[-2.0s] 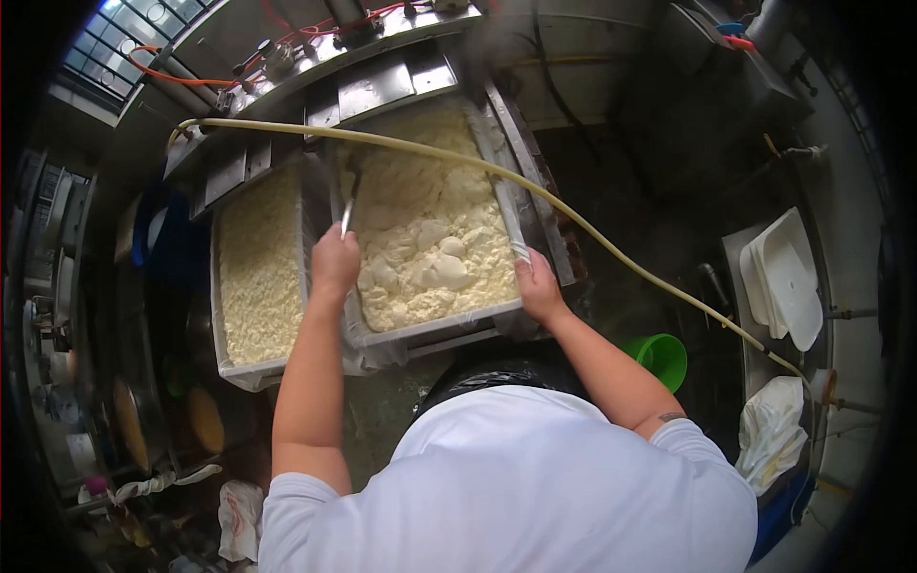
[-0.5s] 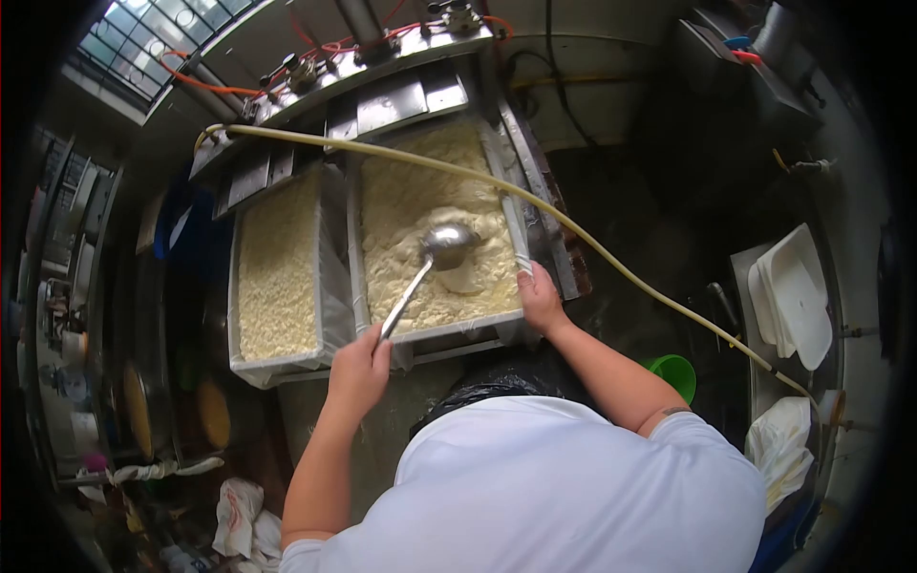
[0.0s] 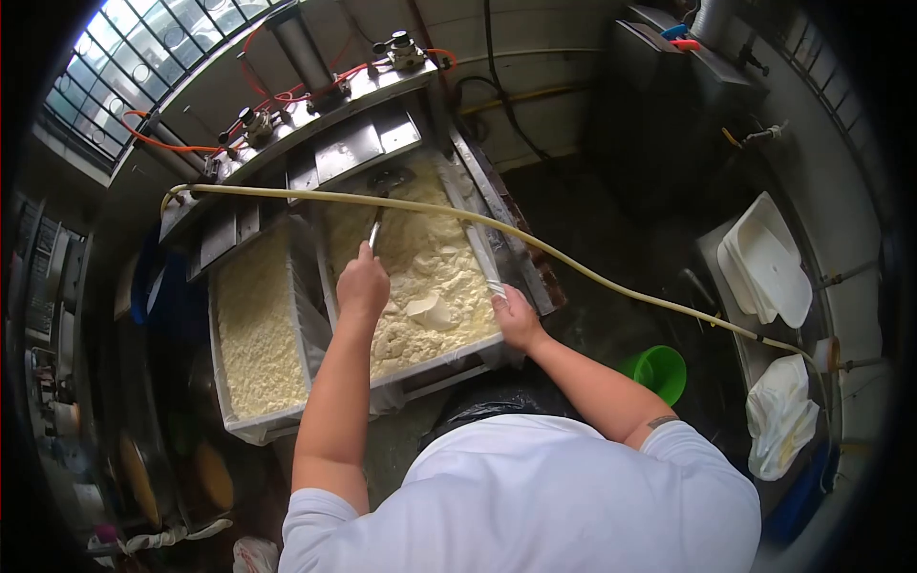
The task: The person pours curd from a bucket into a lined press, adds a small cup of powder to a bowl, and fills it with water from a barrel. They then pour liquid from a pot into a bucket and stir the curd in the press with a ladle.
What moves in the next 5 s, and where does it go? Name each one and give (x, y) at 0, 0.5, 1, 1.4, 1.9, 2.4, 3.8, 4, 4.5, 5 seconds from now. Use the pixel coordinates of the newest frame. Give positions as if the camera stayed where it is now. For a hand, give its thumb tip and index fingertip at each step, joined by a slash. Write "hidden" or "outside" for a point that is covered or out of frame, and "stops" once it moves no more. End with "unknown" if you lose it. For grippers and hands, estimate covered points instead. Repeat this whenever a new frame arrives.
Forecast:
long-handled steel ladle: (378, 215) (427, 252) (446, 339) (413, 369) (392, 294) (392, 228) (380, 385) (403, 369) (347, 264) (356, 294)
left hand: (376, 257)/(365, 241) (397, 305)/(400, 277) (392, 412)/(400, 376) (370, 439)/(365, 415) (371, 358)/(363, 339) (379, 269)/(371, 253) (349, 455)/(341, 432) (370, 433)/(365, 415) (347, 320)/(339, 309) (346, 345)/(341, 333)

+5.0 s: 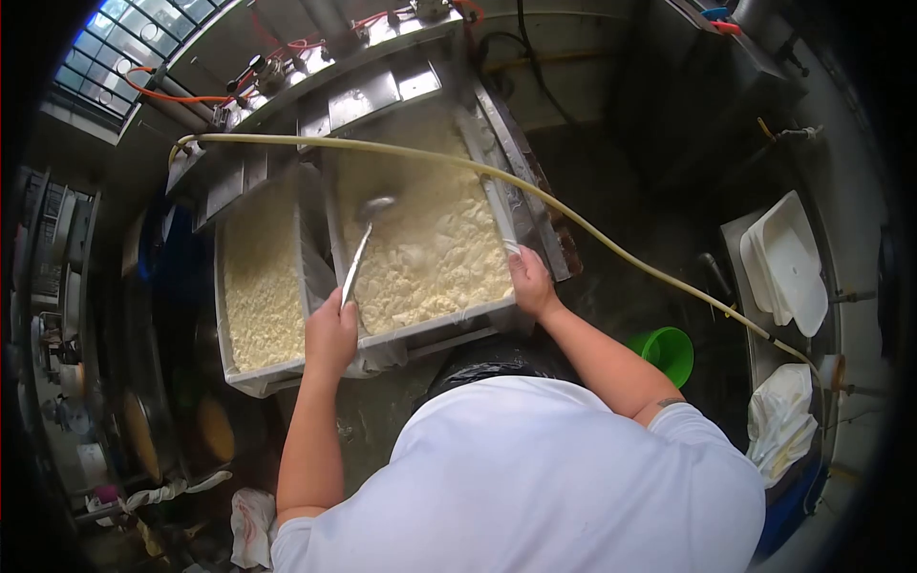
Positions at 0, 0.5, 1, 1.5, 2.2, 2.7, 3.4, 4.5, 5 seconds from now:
long-handled steel ladle: (362, 245) (366, 317) (381, 233) (402, 185) (408, 301) (414, 287) (377, 201) (365, 328) (392, 290)
left hand: (348, 299)/(345, 285) (343, 399)/(335, 373) (366, 299)/(356, 282) (391, 228)/(386, 211) (361, 371)/(357, 342) (372, 353)/(369, 335) (358, 238)/(353, 219) (330, 396)/(324, 375) (356, 358)/(351, 338)

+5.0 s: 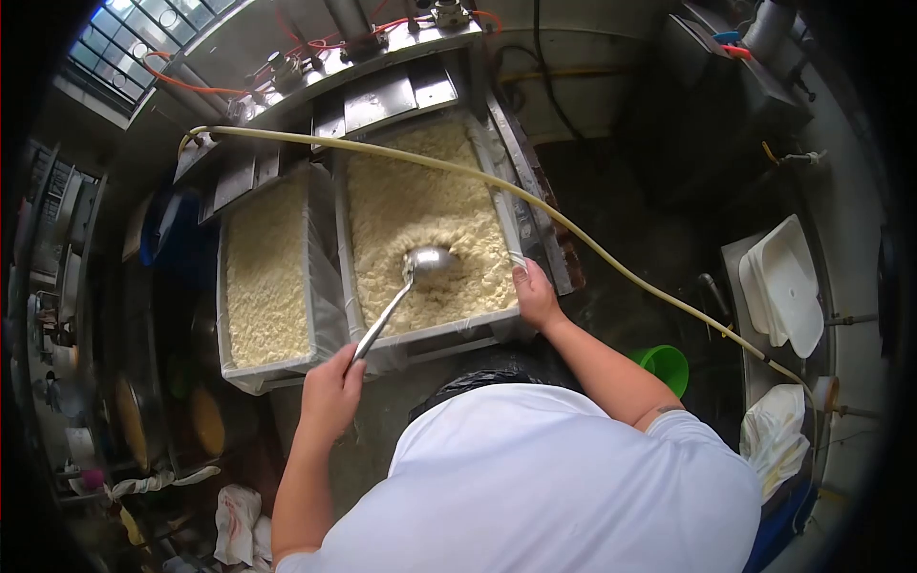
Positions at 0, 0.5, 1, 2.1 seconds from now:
long-handled steel ladle: (400, 295) (381, 193) (403, 268) (366, 284)
left hand: (361, 360)/(356, 340) (375, 238)/(367, 225) (377, 331)/(371, 313) (371, 367)/(373, 373)
right hand: (516, 263)/(521, 254) (517, 264)/(520, 254) (516, 264)/(520, 254) (539, 343)/(554, 328)

